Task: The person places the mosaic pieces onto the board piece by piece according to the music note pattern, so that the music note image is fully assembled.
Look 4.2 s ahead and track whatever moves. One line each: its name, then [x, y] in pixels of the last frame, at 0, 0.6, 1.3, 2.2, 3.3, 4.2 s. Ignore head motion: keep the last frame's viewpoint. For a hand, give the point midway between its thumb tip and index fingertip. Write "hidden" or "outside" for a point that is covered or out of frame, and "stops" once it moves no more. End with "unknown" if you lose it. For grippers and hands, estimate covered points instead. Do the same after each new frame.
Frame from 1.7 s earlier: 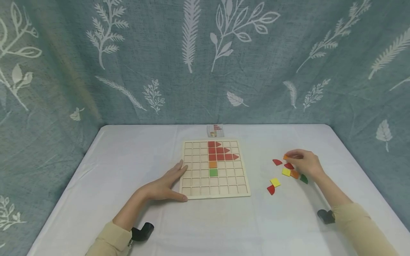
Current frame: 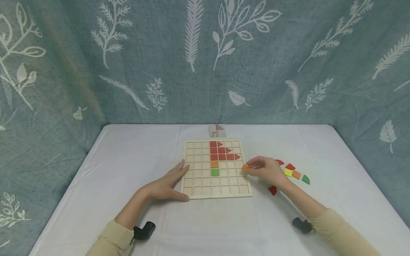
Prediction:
orange square tile: [246, 168] [220, 183] [214, 184] stops
red quarter-circle tile: [273, 190] [273, 190] [273, 190] [273, 190] [268, 190] [218, 191]
right hand: [237, 167] [212, 182] [205, 184] [264, 172] [255, 190] [207, 191]

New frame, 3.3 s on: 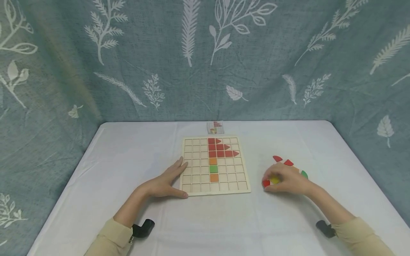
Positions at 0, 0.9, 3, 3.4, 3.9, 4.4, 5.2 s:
red quarter-circle tile: [267, 183] [217, 186] stops
yellow square tile: [275, 180] [275, 180] [275, 176] [273, 176] [242, 174] [210, 177] [206, 177]
right hand: [254, 184] [207, 186] [266, 175] [263, 175] [235, 174] [205, 177] [210, 172]

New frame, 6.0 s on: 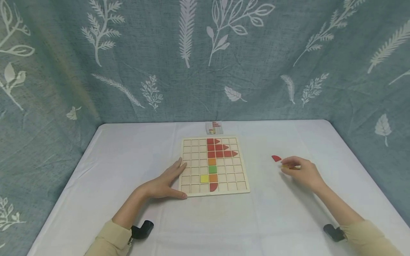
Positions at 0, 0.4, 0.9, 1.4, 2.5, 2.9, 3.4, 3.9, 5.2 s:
yellow square tile: [285, 167] [284, 168] [268, 168] [234, 176] [204, 188] stops
orange square tile: [292, 171] [292, 171] [292, 171] [292, 171] [292, 171] [292, 171] [292, 172] [291, 172] [212, 178]
right hand: [270, 165] [275, 166] [259, 167] [227, 176] [199, 187] [221, 177] [264, 168] [282, 171] [205, 177]

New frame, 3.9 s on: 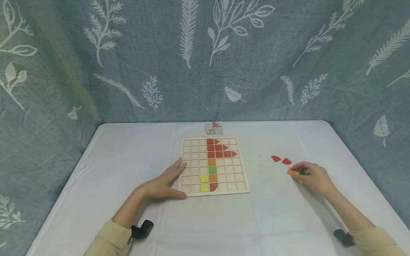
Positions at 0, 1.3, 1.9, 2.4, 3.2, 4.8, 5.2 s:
orange square tile: [291, 172] [214, 178] [195, 180] stops
green quarter-circle tile: [302, 173] [302, 173] [302, 173] [302, 173] hidden [294, 168] [263, 164]
right hand: [281, 171] [206, 177] [187, 180] [191, 179] [260, 172] [283, 166] [255, 163]

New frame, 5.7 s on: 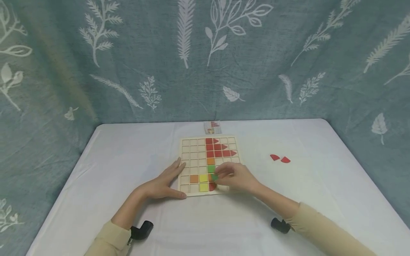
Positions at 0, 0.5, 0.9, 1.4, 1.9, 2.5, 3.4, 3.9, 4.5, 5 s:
green quarter-circle tile: [215, 178] [195, 188] stops
red quarter-circle tile: [285, 160] [285, 160] [285, 160] [285, 160] [285, 160] [285, 158] [261, 157] [216, 168] [204, 171] [202, 170]
right hand: [207, 177] [185, 187] [186, 188] [196, 180] [243, 164] [273, 158] [252, 156] [206, 167] [194, 168] [194, 168]

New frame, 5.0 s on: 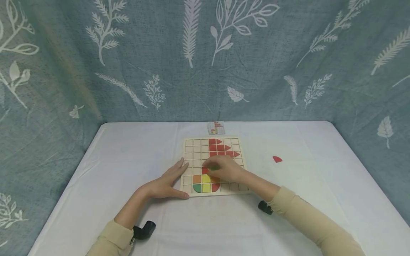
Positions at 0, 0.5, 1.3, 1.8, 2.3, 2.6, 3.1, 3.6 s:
red quarter-circle tile: [277, 159] [277, 159] [276, 157] [273, 157] [253, 159] [227, 163] [200, 170] [197, 170]
right hand: [197, 168] [221, 162] [269, 158] [265, 154] [245, 157] [219, 161] [191, 168] [189, 170]

